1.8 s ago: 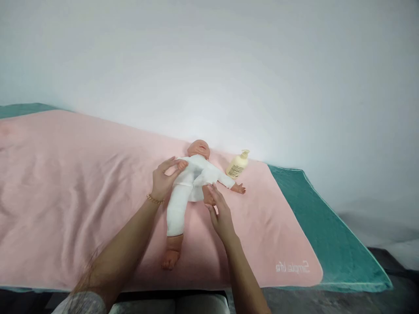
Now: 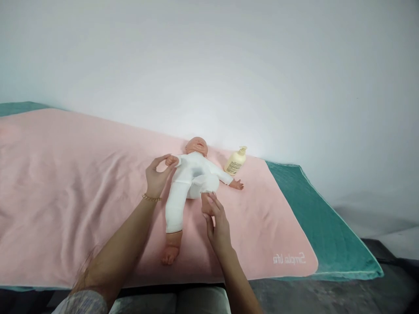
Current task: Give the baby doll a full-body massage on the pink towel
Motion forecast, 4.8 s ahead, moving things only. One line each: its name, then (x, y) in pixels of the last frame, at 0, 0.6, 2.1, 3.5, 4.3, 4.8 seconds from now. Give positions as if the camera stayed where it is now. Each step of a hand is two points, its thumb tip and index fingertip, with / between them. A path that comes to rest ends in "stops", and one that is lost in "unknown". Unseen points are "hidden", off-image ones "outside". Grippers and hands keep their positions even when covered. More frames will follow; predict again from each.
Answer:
left hand: (175, 163)/(170, 156) (187, 174)/(188, 170) (185, 172)/(189, 170) (148, 156)/(145, 157) (189, 175)/(192, 173) (153, 156)/(149, 155)
right hand: (209, 213)/(210, 198) (202, 193)/(203, 176) (208, 197)/(211, 181) (206, 248)/(208, 234) (210, 200)/(212, 187) (205, 248)/(205, 233)

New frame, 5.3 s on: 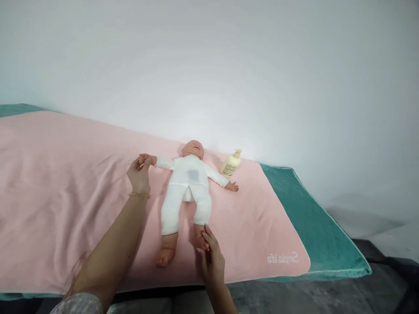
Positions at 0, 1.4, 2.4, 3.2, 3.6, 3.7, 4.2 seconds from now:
left hand: (150, 158)/(147, 157) (141, 161)/(142, 163) (184, 178)/(186, 175) (150, 160)/(148, 160) unknown
right hand: (202, 245)/(203, 230) (201, 252)/(201, 236) (203, 200)/(201, 187) (208, 240)/(206, 225) (202, 252)/(199, 238) (203, 248)/(200, 234) (206, 204)/(205, 192)

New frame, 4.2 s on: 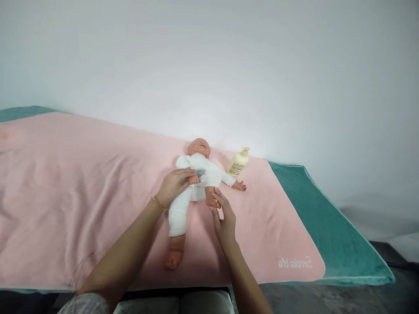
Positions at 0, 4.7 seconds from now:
baby doll with white cloth body: (195, 176) (305, 293)
left hand: (193, 179)/(197, 174) (299, 289)/(291, 218)

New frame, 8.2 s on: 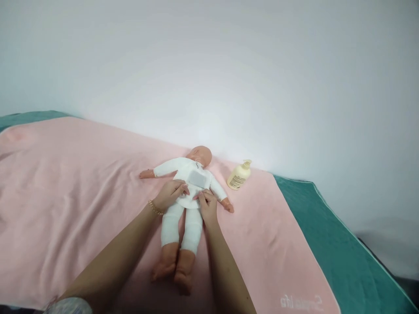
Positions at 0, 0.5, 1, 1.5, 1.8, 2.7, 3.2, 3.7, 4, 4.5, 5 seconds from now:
left hand: (188, 184)/(188, 196) (189, 181)/(189, 193) (187, 179)/(189, 189) (187, 177)/(190, 186) (186, 173)/(188, 183) (194, 168)/(195, 173) (194, 170)/(194, 174) (194, 169)/(194, 170) (191, 166)/(193, 164) (191, 203)/(193, 202) (190, 203)/(192, 201)
right hand: (199, 191)/(194, 200) (199, 189)/(192, 197) (202, 187)/(196, 193) (204, 186)/(197, 188) (204, 183)/(198, 188) (201, 171)/(197, 174) (198, 171)/(195, 174) (198, 171)/(195, 171) (205, 171)/(201, 168) (197, 198)/(193, 203) (196, 198)/(193, 204)

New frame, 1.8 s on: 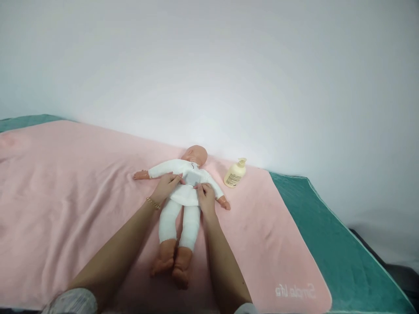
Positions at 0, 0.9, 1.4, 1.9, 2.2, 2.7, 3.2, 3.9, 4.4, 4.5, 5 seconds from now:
left hand: (182, 174)/(185, 183) (190, 168)/(192, 173) (190, 170)/(191, 174) (191, 170)/(191, 170) (188, 167)/(190, 165) (187, 203)/(190, 202) (187, 203)/(189, 200) (188, 186)/(186, 191) (188, 180)/(183, 188) (189, 177)/(183, 185) (190, 171)/(190, 173)
right hand: (201, 183)/(195, 188) (198, 171)/(194, 174) (195, 171)/(192, 174) (195, 172)/(192, 171) (201, 171)/(197, 168) (194, 198)/(190, 202) (193, 197)/(190, 204) (197, 188)/(190, 191) (198, 184)/(193, 187) (199, 181)/(194, 184) (194, 175)/(192, 174)

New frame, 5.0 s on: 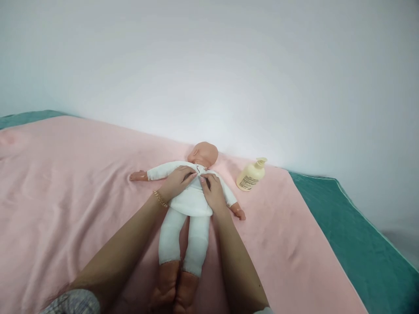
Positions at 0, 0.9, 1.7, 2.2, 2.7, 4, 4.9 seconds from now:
left hand: (197, 174)/(197, 175) (196, 175)/(198, 172) (197, 176)/(198, 172) (196, 198)/(199, 202) (191, 226)/(192, 219) (192, 193)/(193, 194) (196, 173)/(195, 172)
right hand: (202, 177)/(199, 176) (200, 178)/(200, 171) (199, 178)/(199, 171) (201, 201)/(198, 208) unknown

